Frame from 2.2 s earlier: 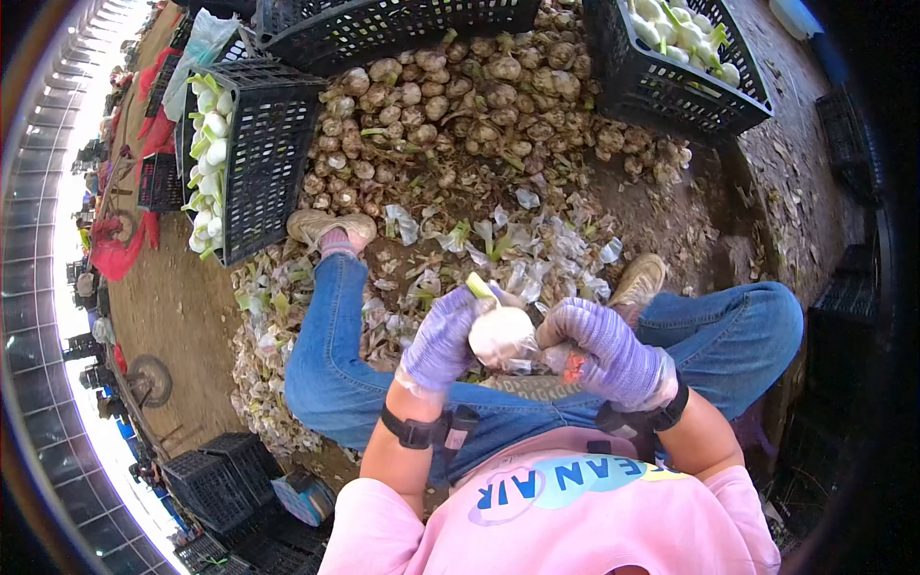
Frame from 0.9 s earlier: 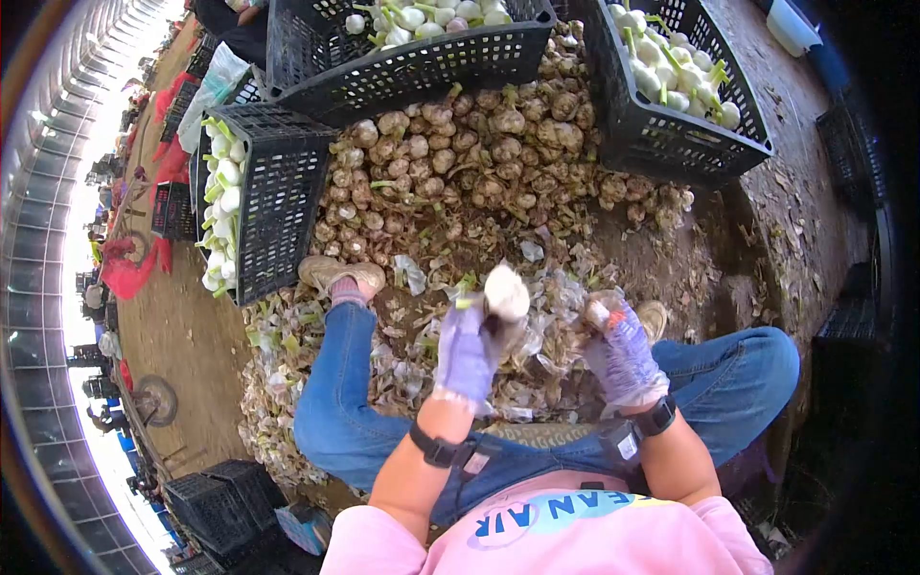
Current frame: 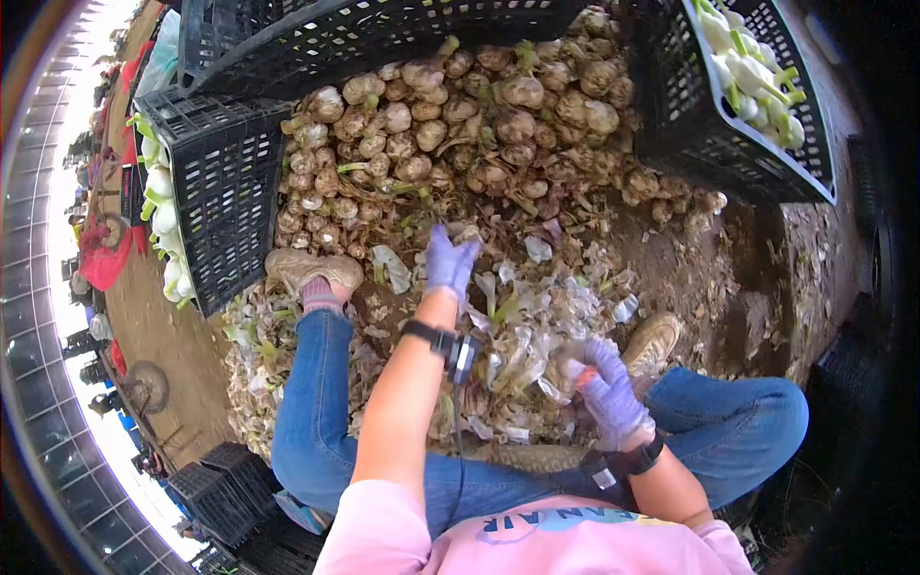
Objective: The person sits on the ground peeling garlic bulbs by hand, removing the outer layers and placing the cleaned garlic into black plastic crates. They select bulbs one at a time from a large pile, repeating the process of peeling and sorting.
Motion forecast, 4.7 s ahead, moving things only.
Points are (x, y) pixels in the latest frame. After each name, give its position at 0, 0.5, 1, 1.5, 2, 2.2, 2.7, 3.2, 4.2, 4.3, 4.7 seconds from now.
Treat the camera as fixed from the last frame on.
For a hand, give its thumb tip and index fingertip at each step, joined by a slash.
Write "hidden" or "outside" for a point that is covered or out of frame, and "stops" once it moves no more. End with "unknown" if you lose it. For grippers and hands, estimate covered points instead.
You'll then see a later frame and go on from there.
small garlic bulb with green stem: (463, 234) (542, 474) (528, 533) (523, 525) (521, 519) (531, 494) (535, 493) (536, 507) (531, 513) (532, 516) (507, 509)
left hand: (477, 238)/(444, 220) (558, 531)/(536, 459) (533, 569)/(525, 493) (516, 550)/(528, 474) (509, 530)/(523, 459) (515, 501)/(543, 454) (540, 510)/(521, 477) (541, 523)/(536, 484) (542, 531)/(530, 473) (523, 530)/(526, 469) (481, 526)/(501, 473)
right hand: (569, 369)/(565, 349) (583, 450)/(562, 426) (569, 542)/(557, 508) (551, 542)/(545, 513) (556, 533)/(549, 507) (565, 500)/(555, 467) (543, 508)/(558, 471) (566, 506)/(566, 481) (542, 531)/(558, 489) (560, 533)/(567, 498) (616, 511)/(599, 483)

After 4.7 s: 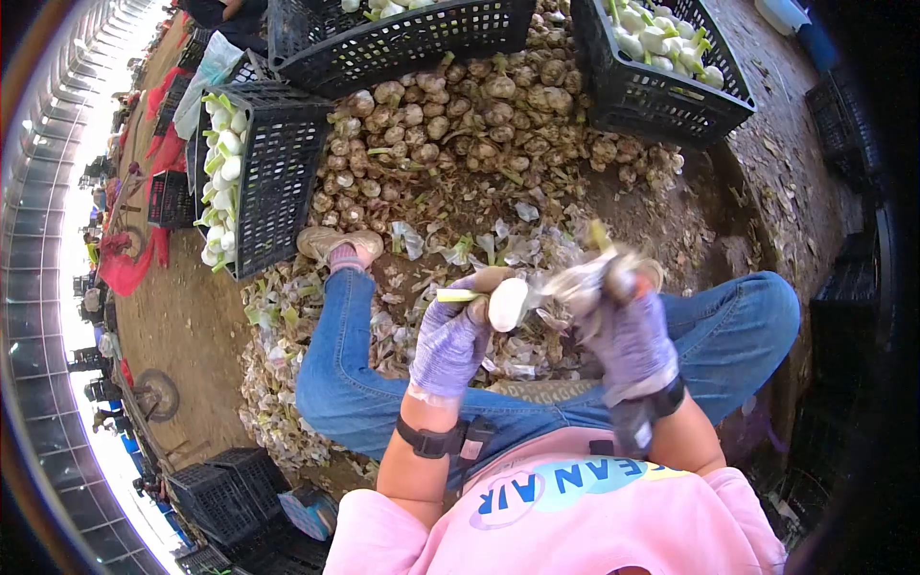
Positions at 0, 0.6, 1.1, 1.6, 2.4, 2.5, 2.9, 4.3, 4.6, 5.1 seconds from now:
small garlic bulb with green stem: (506, 303) (487, 224) hidden hidden hidden hidden hidden hidden hidden hidden
small garlic bulb with long green stem: hidden hidden hidden hidden hidden hidden (446, 188) (537, 328) (539, 313) (531, 326)
left hand: (483, 310)/(496, 275) (455, 222)/(471, 201) (436, 239)/(426, 230) (372, 216)/(354, 221) (416, 210)/(410, 205) (416, 196)/(403, 194) (458, 186)/(444, 184) (533, 341)/(537, 296) (541, 329)/(526, 287) (518, 323)/(529, 296)
right hand: (597, 274)/(575, 260) (534, 296)/(528, 282) (516, 312)/(514, 293) (515, 288)/(520, 289) (535, 307)/(536, 309) (536, 297)/(537, 300) (540, 287)/(538, 292) (564, 336)/(555, 310) (556, 335)/(545, 298) (550, 332)/(546, 318)

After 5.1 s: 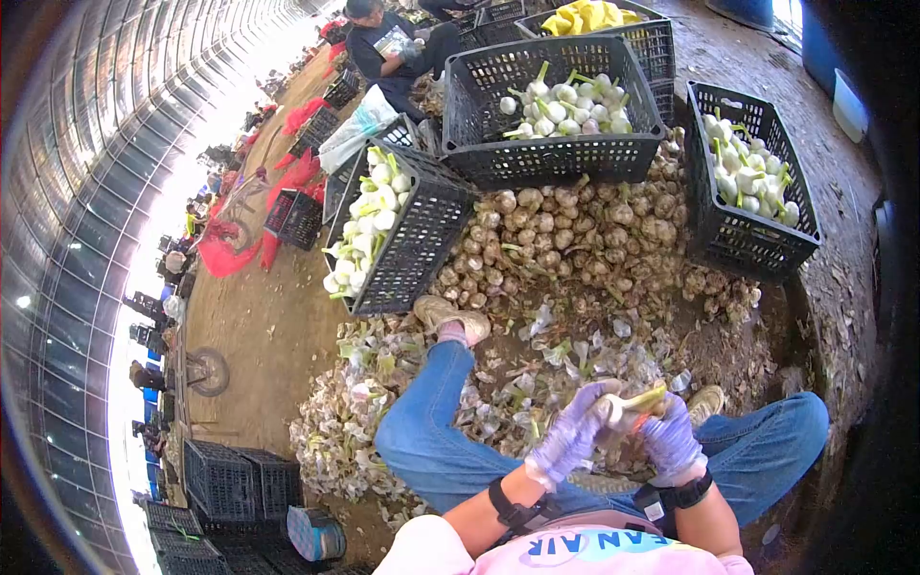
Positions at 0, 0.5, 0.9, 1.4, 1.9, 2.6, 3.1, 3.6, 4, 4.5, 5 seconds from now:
small garlic bulb with long green stem: (612, 410) (623, 409) (619, 409) (617, 398) (610, 419) (587, 383) (561, 341) (582, 317) (603, 359) (590, 418) (589, 421)
small round garlic bulb with thin stem: hidden hidden hidden hidden hidden hidden hidden hidden (619, 349) (614, 405) (613, 406)
left hand: (605, 403)/(615, 388) (620, 407)/(623, 384) (612, 397)/(617, 384) (608, 405)/(619, 376) (605, 409)/(610, 378) (571, 371)/(583, 359) (553, 318)/(560, 326) (583, 319)/(583, 299) (627, 367)/(617, 326) (620, 434)/(611, 389) (619, 434)/(610, 386)
right hand: (625, 416)/(624, 407) (625, 413)/(632, 391) (644, 408)/(631, 396) (657, 389)/(642, 382) (630, 434)/(629, 404) (613, 422)/(612, 399) (599, 411)/(602, 405) (629, 374)/(626, 368) (640, 363)/(639, 352) (637, 402)/(630, 391) (641, 408)/(632, 391)

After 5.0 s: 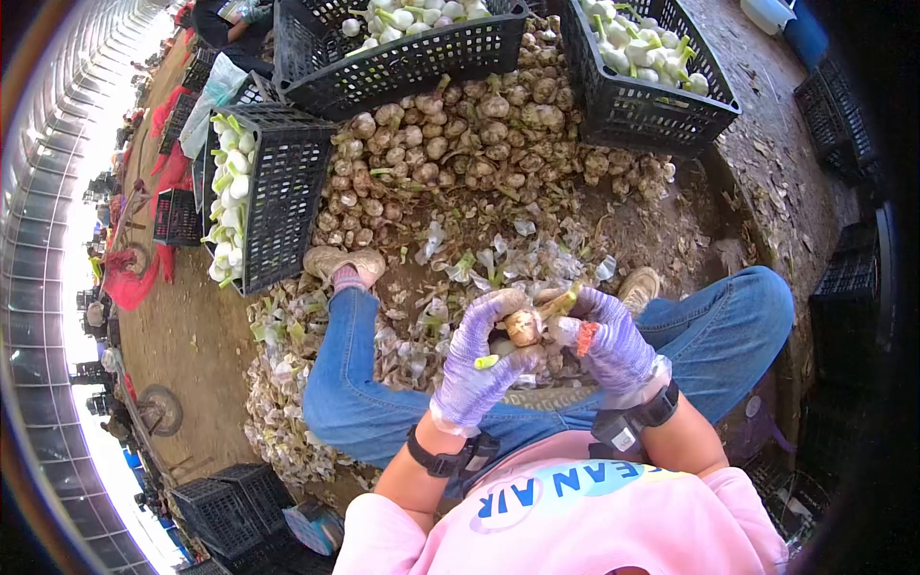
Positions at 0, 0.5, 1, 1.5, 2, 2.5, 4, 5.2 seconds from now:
small garlic bulb with long green stem: (499, 349) (501, 349) (488, 335) (467, 351) (473, 358) (469, 362) (494, 349) hidden
small round garlic bulb with thin stem: (523, 326) (519, 315) (529, 317) (530, 323) (528, 335) (532, 348) (526, 301) hidden
left hand: (541, 358)/(515, 301) (509, 311)/(518, 303) (518, 319)/(518, 298) (516, 330)/(509, 300) (507, 335)/(520, 308) (515, 348)/(527, 323) (503, 309)/(497, 291) (512, 117)/(488, 101)
right hand: (558, 323)/(542, 303) (550, 332)/(544, 309) (563, 308)/(546, 303) (575, 313)/(569, 287) (560, 351)/(549, 312) (559, 327)/(552, 308) (593, 269)/(588, 259) (568, 241)/(561, 236)

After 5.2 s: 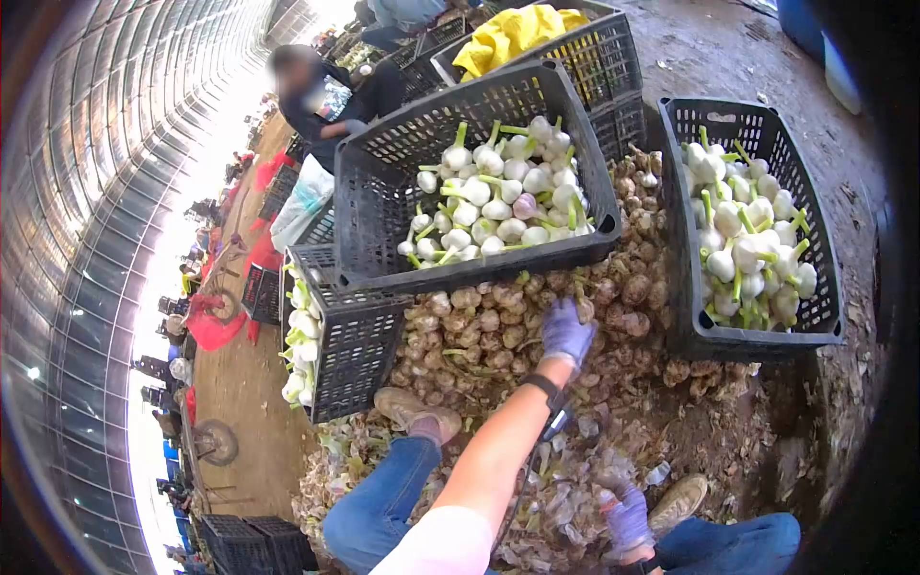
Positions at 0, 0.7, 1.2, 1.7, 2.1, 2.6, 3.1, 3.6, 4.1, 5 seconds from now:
large garlic bulb with thick stem: (581, 309) outside outside outside outside outside outside (486, 561) (569, 476) (751, 267)
left hand: (593, 324)/(570, 300) outside outside outside/(510, 559) outside outside outside (469, 543)/(485, 531) (488, 539)/(519, 496) (596, 419)/(588, 373)
right hand: (602, 494)/(601, 482) outside outside outside outside outside outside outside (575, 555)/(585, 549) (620, 506)/(631, 480)

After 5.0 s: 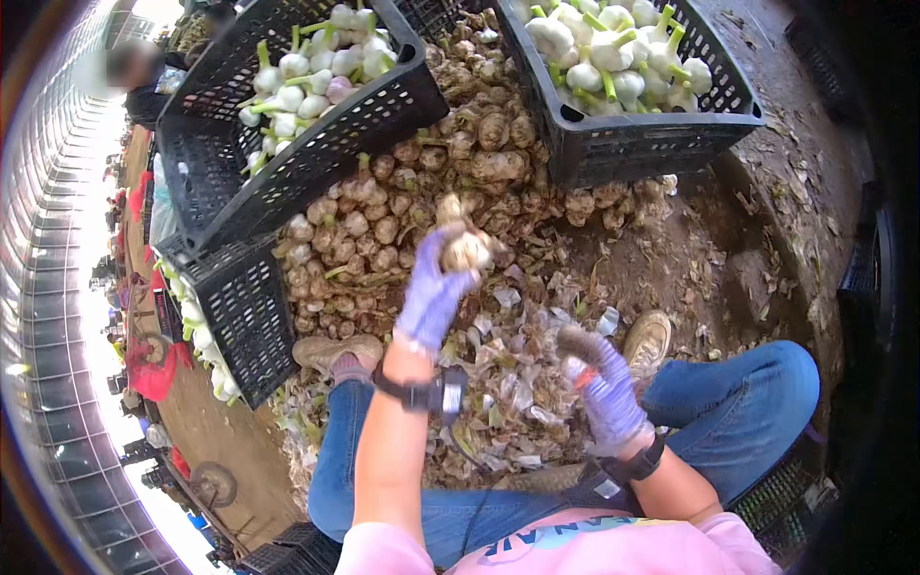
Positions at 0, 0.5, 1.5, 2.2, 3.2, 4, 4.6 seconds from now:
large round garlic bulb: (466, 252) (514, 413) (524, 392) (459, 378) (664, 93) hidden hidden
brown garlic bulb with dry stalk: hidden hidden hidden hidden (439, 245) (373, 392) (425, 538)
left hand: (486, 273)/(460, 227) (507, 527)/(466, 511) (478, 525)/(460, 499) (411, 507)/(394, 481) (446, 251)/(417, 238) (400, 420)/(349, 361) (448, 536)/(390, 541)
right hand: (566, 368)/(566, 333) (507, 510)/(506, 469) (560, 543)/(519, 514) (555, 490)/(583, 441) (555, 350)/(579, 307) (435, 424)/(424, 413) (435, 532)/(434, 506)

